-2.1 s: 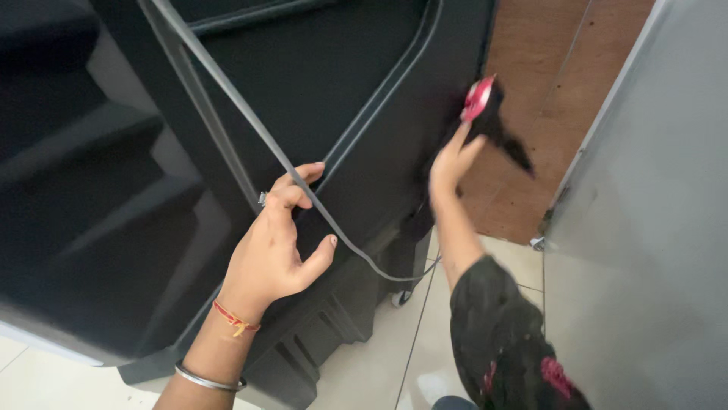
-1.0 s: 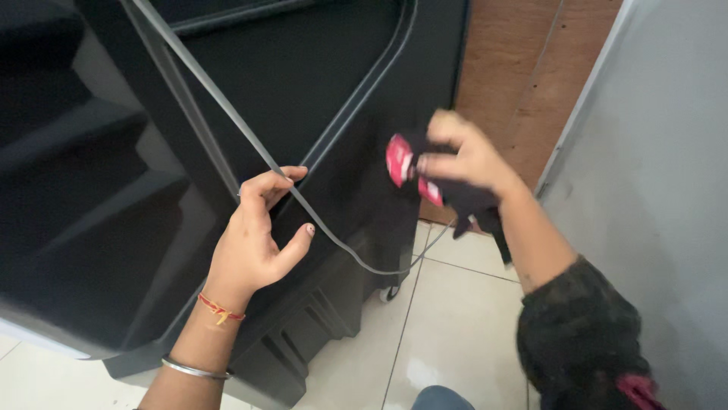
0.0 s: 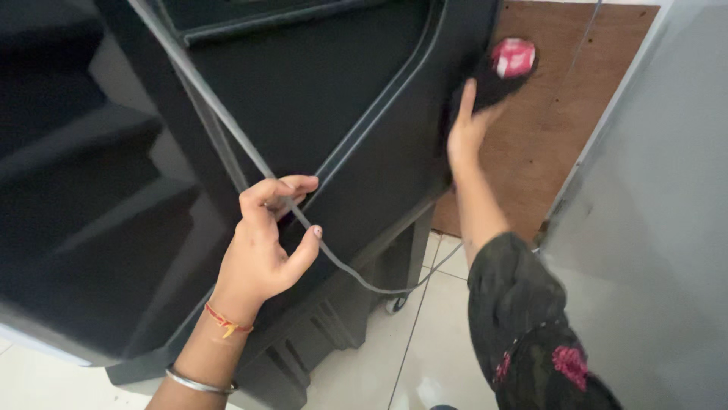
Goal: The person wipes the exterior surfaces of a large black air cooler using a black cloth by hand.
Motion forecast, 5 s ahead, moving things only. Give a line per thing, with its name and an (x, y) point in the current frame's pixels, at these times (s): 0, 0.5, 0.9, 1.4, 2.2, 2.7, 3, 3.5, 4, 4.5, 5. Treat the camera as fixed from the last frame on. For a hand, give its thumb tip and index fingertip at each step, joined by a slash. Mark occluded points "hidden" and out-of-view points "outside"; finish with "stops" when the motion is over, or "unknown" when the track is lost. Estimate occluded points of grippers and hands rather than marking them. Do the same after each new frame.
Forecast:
black cloth with pink patch: (495, 80) (415, 145) (402, 226) (293, 314) (310, 204) (222, 176) (174, 180) (94, 62) (218, 200) (32, 86) (230, 235)
left hand: (316, 228)/(284, 188) (300, 232)/(275, 211) (287, 216)/(280, 203) (279, 238)/(303, 204) (258, 248)/(228, 231) (307, 279)/(275, 253) (283, 209)/(230, 152) outside (273, 229)/(273, 173) (43, 126)/outside (264, 273)/(291, 213)
right hand: (470, 90)/(509, 93) (382, 173)/(431, 150) (381, 241)/(408, 207) (264, 355)/(265, 335) (295, 248)/(281, 206) (239, 232)/(251, 207) (320, 173)/(302, 164) (369, 134)/(371, 121) (368, 134)/(372, 117) (369, 137)/(372, 119) (370, 135)/(375, 113)

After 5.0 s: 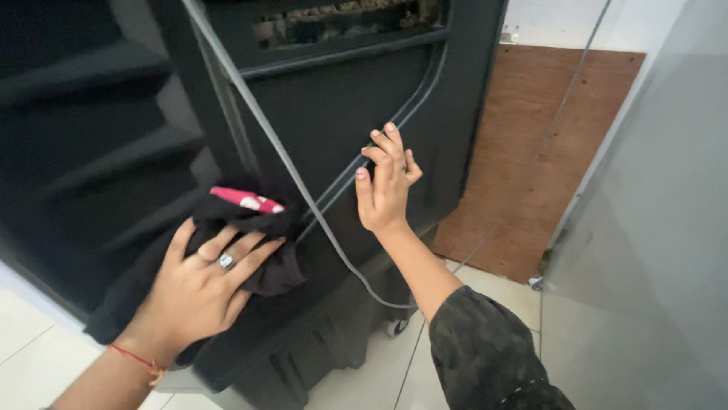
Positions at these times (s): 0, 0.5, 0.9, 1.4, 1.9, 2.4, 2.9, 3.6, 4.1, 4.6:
black cloth with pink patch: (222, 251) (299, 146) (367, 89) (356, 124) (248, 274) outside (405, 261) (410, 121) (324, 245) (438, 184)
left hand: (249, 289)/(280, 234) (350, 187)/(371, 134) (409, 120)/(434, 57) (398, 159)/(411, 103) (296, 305)/(306, 253) outside/(151, 387) (349, 318)/(336, 252) (289, 285)/(260, 246) (284, 287)/(258, 243) (281, 280)/(268, 238)
right hand: (359, 170)/(365, 151) (394, 139)/(406, 105) (433, 141)/(430, 114) (432, 148)/(425, 130) (415, 178)/(421, 141) (415, 222)/(410, 199) (397, 279)/(441, 222) (400, 151)/(430, 113) (315, 299)/(316, 240) (437, 180)/(466, 175)

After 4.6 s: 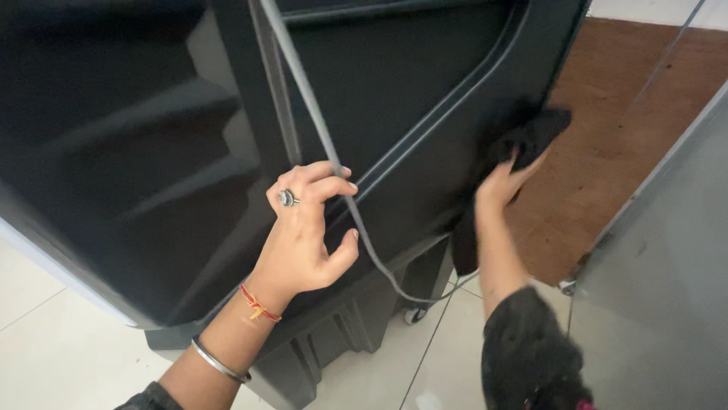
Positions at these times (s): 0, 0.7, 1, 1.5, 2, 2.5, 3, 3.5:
black cloth with pink patch: (512, 154) (533, 99) (471, 215) (505, 171) (484, 171) (489, 151) (511, 161) (579, 131)
left hand: (350, 236)/(347, 187) (349, 226)/(339, 180) (348, 223)/(341, 177) (354, 223)/(342, 180) (356, 223)/(343, 179) (373, 243)/(363, 192) (407, 285)/(414, 224) (399, 365)/(416, 316)
right hand: (513, 148)/(547, 147) (513, 111)/(568, 98) (471, 215)/(508, 216) (470, 170)/(523, 164) (448, 182)/(510, 166) (451, 175)/(509, 158) (489, 158)/(546, 146) (570, 131)/(593, 119)

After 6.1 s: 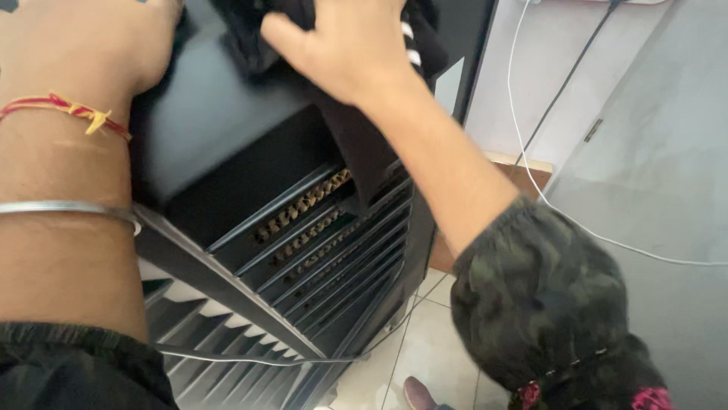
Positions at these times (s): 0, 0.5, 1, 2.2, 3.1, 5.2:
black cloth with pink patch: hidden (351, 51) (326, 35) (367, 17) hidden (233, 68)
left hand: outside (170, 1)/outside (167, 10)/outside (186, 35)/(123, 1) outside outside

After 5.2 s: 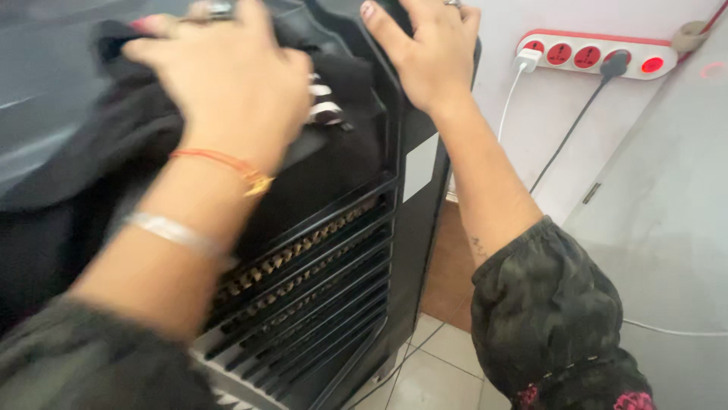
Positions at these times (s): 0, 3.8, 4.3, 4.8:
black cloth with pink patch: (193, 131) (252, 171) (178, 210) (288, 114)
left hand: (278, 53)/(229, 11) (350, 184)/(363, 128) (269, 202)/(186, 129) (397, 108)/(363, 10)
right hand: (371, 17)/(382, 4) (402, 33)/(407, 21) unknown

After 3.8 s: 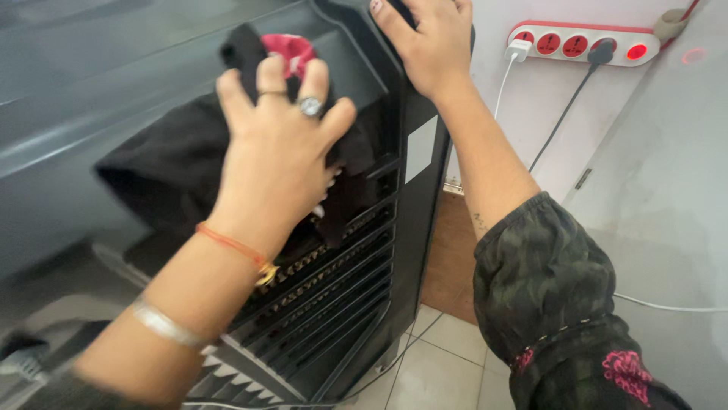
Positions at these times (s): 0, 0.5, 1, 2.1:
black cloth with pink patch: (233, 148) (159, 184) (268, 93) (39, 173)
left hand: (332, 160)/(341, 103) (250, 176)/(163, 104) (375, 84)/outside (37, 147)/outside

